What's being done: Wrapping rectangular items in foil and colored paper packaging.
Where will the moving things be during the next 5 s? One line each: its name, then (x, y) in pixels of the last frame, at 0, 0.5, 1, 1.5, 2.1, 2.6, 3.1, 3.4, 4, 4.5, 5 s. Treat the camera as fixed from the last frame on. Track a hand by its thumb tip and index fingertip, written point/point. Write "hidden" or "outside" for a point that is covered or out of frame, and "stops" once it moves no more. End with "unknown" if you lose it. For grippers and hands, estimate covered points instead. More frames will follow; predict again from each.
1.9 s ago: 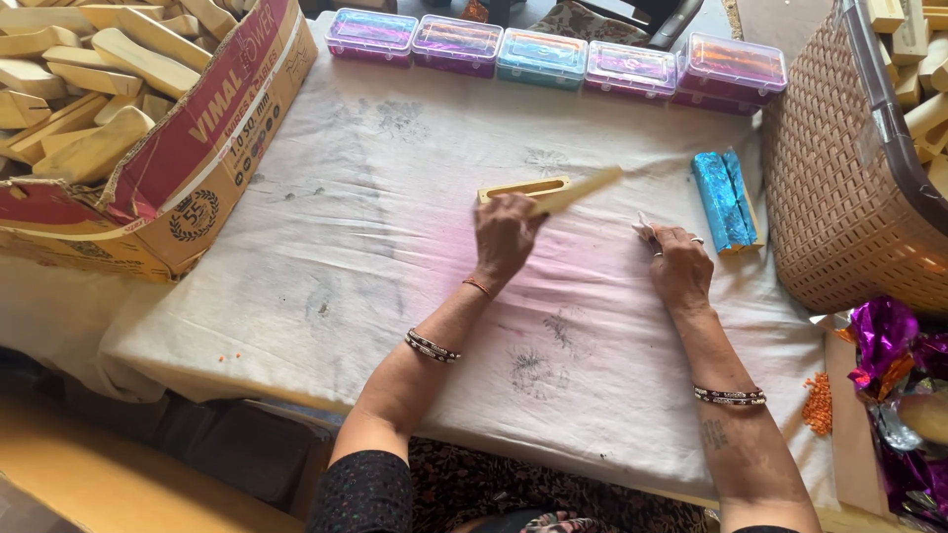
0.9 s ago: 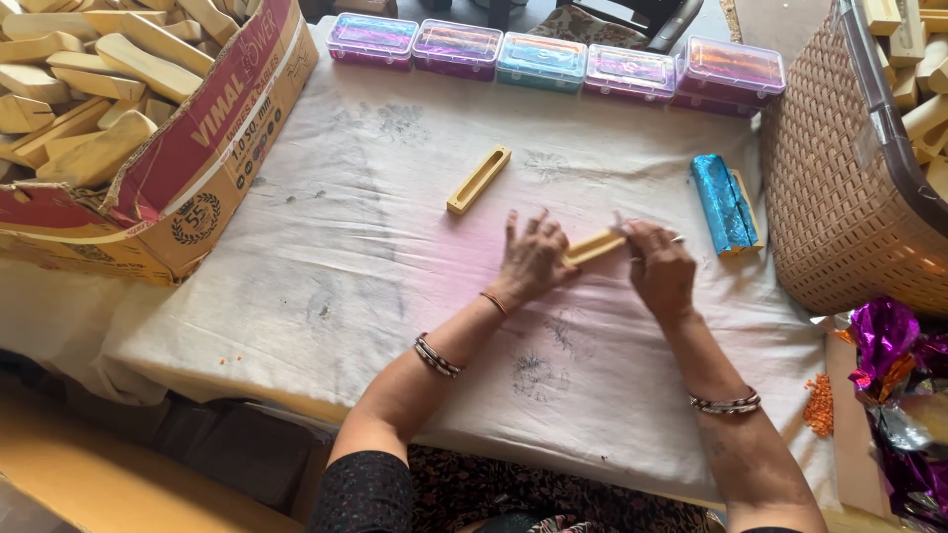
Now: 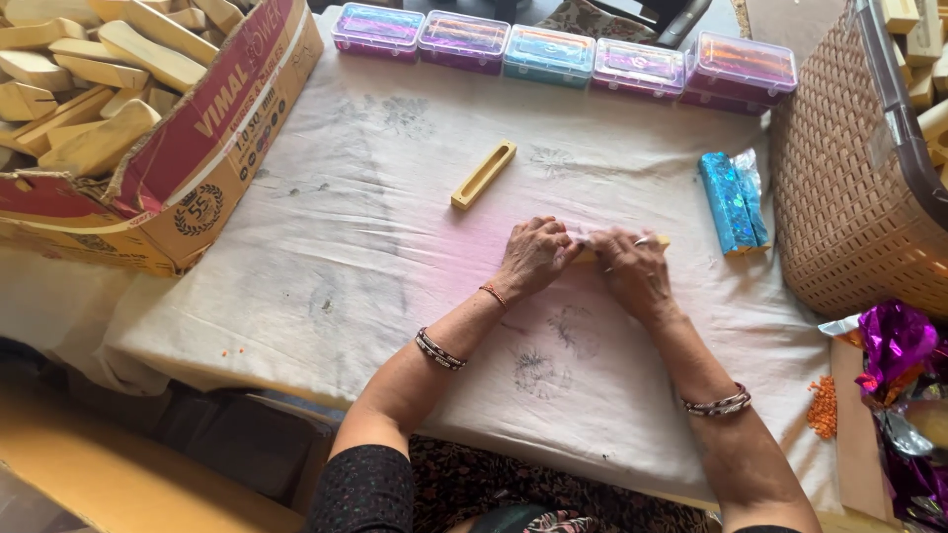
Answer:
pale pink wiping cloth: (584, 237) (653, 216) (652, 222) (594, 231) (579, 236) (620, 216) (622, 226) (648, 219) (581, 240) (653, 205) (643, 220)
left hand: (581, 247)/(569, 247) (573, 242)/(560, 237) (582, 271)/(566, 249) (573, 242)/(565, 244) (583, 273)/(568, 234) (574, 246)/(565, 250) (575, 239)/(564, 243) (576, 242)/(566, 232) (587, 278)/(569, 236) (581, 258)/(568, 247) (570, 237)/(555, 237)
right hand: (602, 251)/(593, 233) (645, 228)/(647, 214) (657, 230)/(655, 219) (604, 242)/(598, 225) (591, 253)/(581, 234) (627, 232)/(619, 215) (634, 238)/(632, 225) (655, 231)/(661, 221) (586, 262)/(583, 235) (649, 227)/(655, 215) (655, 235)/(655, 221)

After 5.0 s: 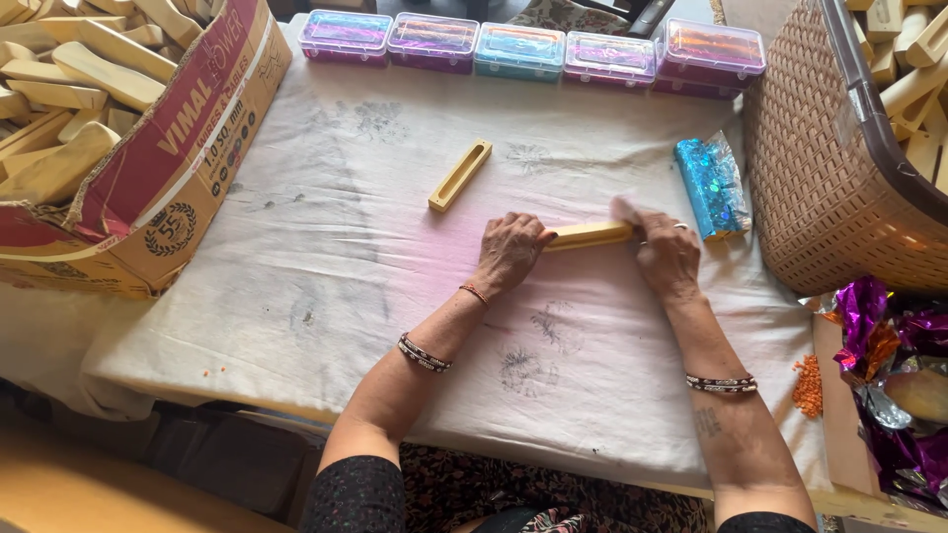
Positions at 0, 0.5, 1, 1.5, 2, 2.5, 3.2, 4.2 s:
slotted wooden block: (585, 235) (526, 194) (526, 194) (526, 194) (526, 194) (526, 194) (526, 194) (574, 223)
slotted wooden block: (459, 175) (461, 177) (581, 234) (590, 239) (597, 240) (592, 234) (590, 237) (577, 251)
pale pink wiping cloth: (625, 213) (638, 212) (642, 209) (564, 227) (576, 213) (636, 208) (642, 210) (650, 213)
left hand: (554, 234)/(540, 235) (455, 206)/(446, 168) (552, 248)/(556, 216) (566, 270)/(547, 234) (560, 247)/(552, 244) (554, 236)/(550, 236) (560, 261)/(545, 238) (547, 252)/(548, 234)
right hand: (638, 228)/(637, 214) (648, 227)/(653, 215) (651, 222)/(654, 210) (576, 255)/(572, 232) (591, 239)/(584, 214) (655, 230)/(652, 212) (650, 226)/(652, 214) (591, 264)/(593, 234)

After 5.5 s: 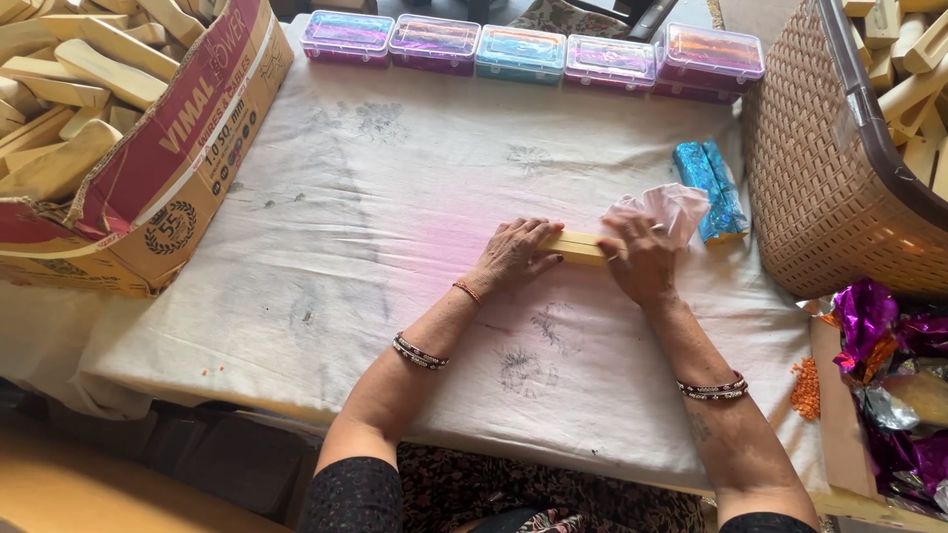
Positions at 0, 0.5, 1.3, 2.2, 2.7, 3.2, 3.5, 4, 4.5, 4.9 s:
pale pink wiping cloth: (664, 212) (641, 220) (766, 260) (764, 243) stops
magenta and silver foil sheet: hidden hidden hidden hidden hidden hidden hidden (887, 416) (901, 422) (921, 422)
smooth oval stone: (917, 398) (917, 398) (917, 398) (917, 398) (917, 398) (917, 398) (917, 398) outside (908, 358) (928, 354)
left hand: (557, 257)/(558, 223) (563, 261)/(560, 221) (563, 261)/(562, 218) (557, 251)/(560, 218) (545, 232)/(537, 196) (539, 227)/(538, 197) (568, 234)/(573, 221) (900, 370)/(911, 363) (891, 387)/(901, 342) (918, 380)/(916, 336)
right hand: (594, 242)/(606, 218) (643, 232)/(644, 221) (728, 224)/(734, 214) (590, 255)/(595, 221) (622, 237)/(641, 210) (739, 359)/(741, 335) (933, 376)/(928, 355) (935, 401)/(946, 388) (926, 408)/(928, 395) outside

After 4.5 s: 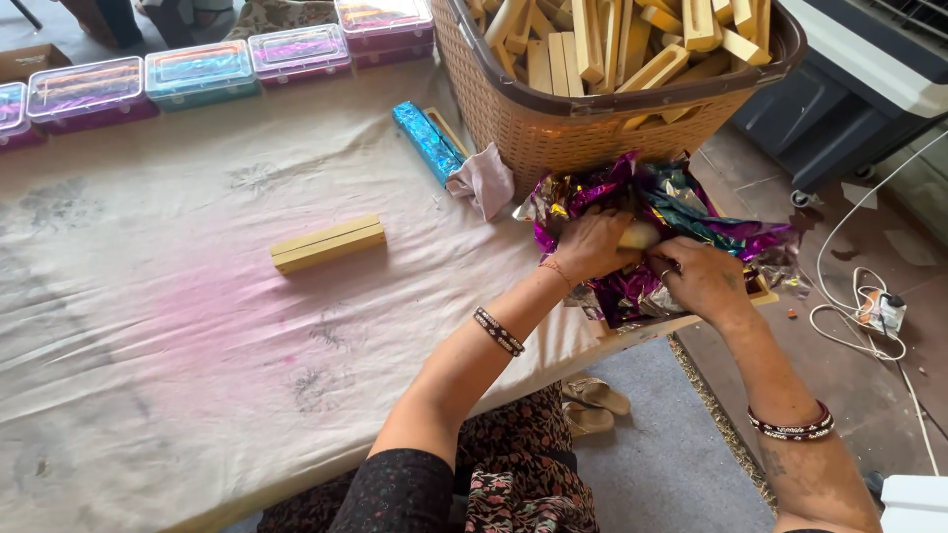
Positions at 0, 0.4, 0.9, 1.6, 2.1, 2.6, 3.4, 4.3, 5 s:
slotted wooden block: (326, 237) (326, 237) (326, 237) (326, 237) (326, 237) (326, 237) (334, 249) (430, 216) (430, 216)
slotted wooden block: (330, 250) (330, 250) (330, 250) (330, 250) (330, 250) (330, 250) (342, 260) (424, 228) (424, 228)
magenta and silver foil sheet: (646, 286) (657, 279) (673, 267) (727, 304) (619, 399) (396, 287) (178, 235) (287, 239) (324, 240)
smooth oval stone: (628, 234) (635, 226) (638, 220) (642, 230) (621, 281) stops
left hand: (636, 260)/(630, 220) (645, 247)/(633, 212) (649, 239)/(636, 203) (645, 251)/(639, 218) (600, 292)/(611, 275) (364, 258)/(373, 247) (172, 253)/(162, 238) (309, 257)/(310, 239) (323, 275)/(325, 263)
right hand: (655, 268)/(654, 256) (673, 266)/(668, 252) (703, 281)/(694, 274) (815, 335)/(815, 335) (669, 347)/(678, 326) (453, 244)/(448, 239) (339, 263)/(341, 226) (334, 268)/(339, 236) (353, 272)/(349, 251)

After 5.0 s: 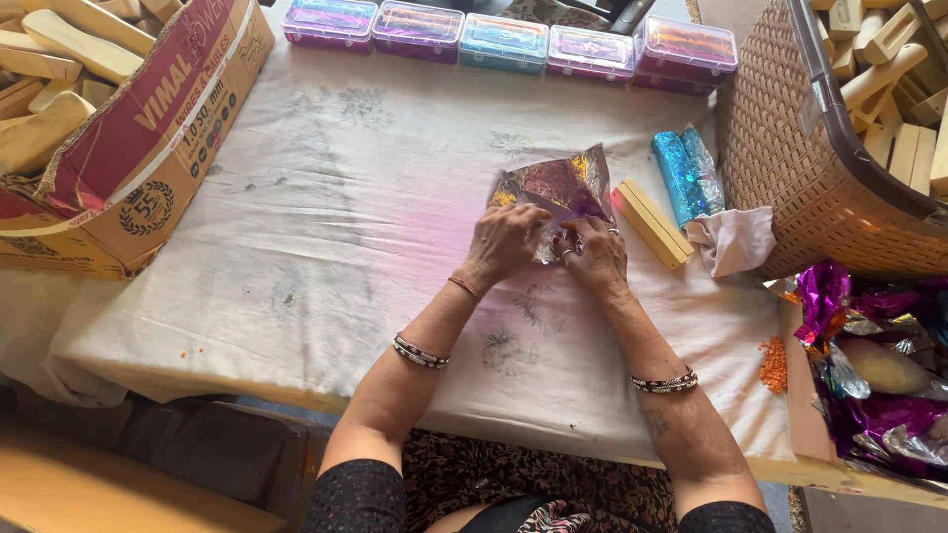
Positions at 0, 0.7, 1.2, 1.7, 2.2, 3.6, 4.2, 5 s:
slotted wooden block: (658, 221) (658, 221) (658, 221) (658, 221) (661, 216) (561, 217) (557, 243) (565, 247)
slotted wooden block: (647, 230) (647, 230) (647, 230) (647, 230) (650, 223) (554, 230) (553, 253) (562, 259)
magenta and silver foil sheet: (551, 204) (549, 218) (558, 216) (570, 211) (565, 245) (559, 228) (557, 231) (571, 237)
left hand: (538, 233)/(543, 224) (529, 243)/(527, 261) (543, 246)/(533, 207) (537, 240)/(537, 207) (551, 259)/(548, 226) (548, 259)/(536, 205) (512, 193)/(528, 192) (581, 260)/(567, 234)
right hand: (561, 241)/(565, 222) (563, 237)/(588, 210) (567, 245)/(571, 213) (560, 253)/(558, 225) (638, 217)/(657, 198) (564, 245)/(574, 210) (572, 268)/(562, 232) (576, 238)/(570, 231)

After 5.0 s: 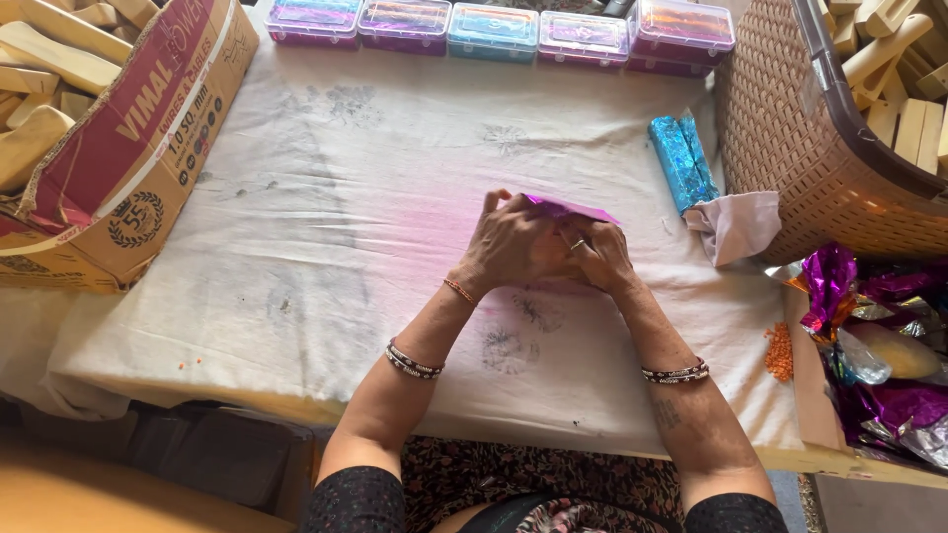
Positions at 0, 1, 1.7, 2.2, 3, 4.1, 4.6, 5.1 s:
magenta and silver foil sheet: (560, 230) (556, 228) (534, 213) (547, 222) (550, 229) (542, 217) stops
left hand: (569, 252)/(555, 227) (541, 234)/(530, 235) (538, 215)/(521, 195) (547, 249)/(535, 214) (523, 255)/(528, 239) (541, 254)/(539, 236) (527, 259)/(533, 236) (521, 256)/(530, 230)
right hand: (565, 230)/(559, 222) (572, 259)/(558, 228) (565, 263)/(553, 230) (569, 263)/(555, 230) (570, 267)/(561, 231) (575, 236)/(574, 234) (606, 222)/(603, 210) (563, 248)/(558, 229)

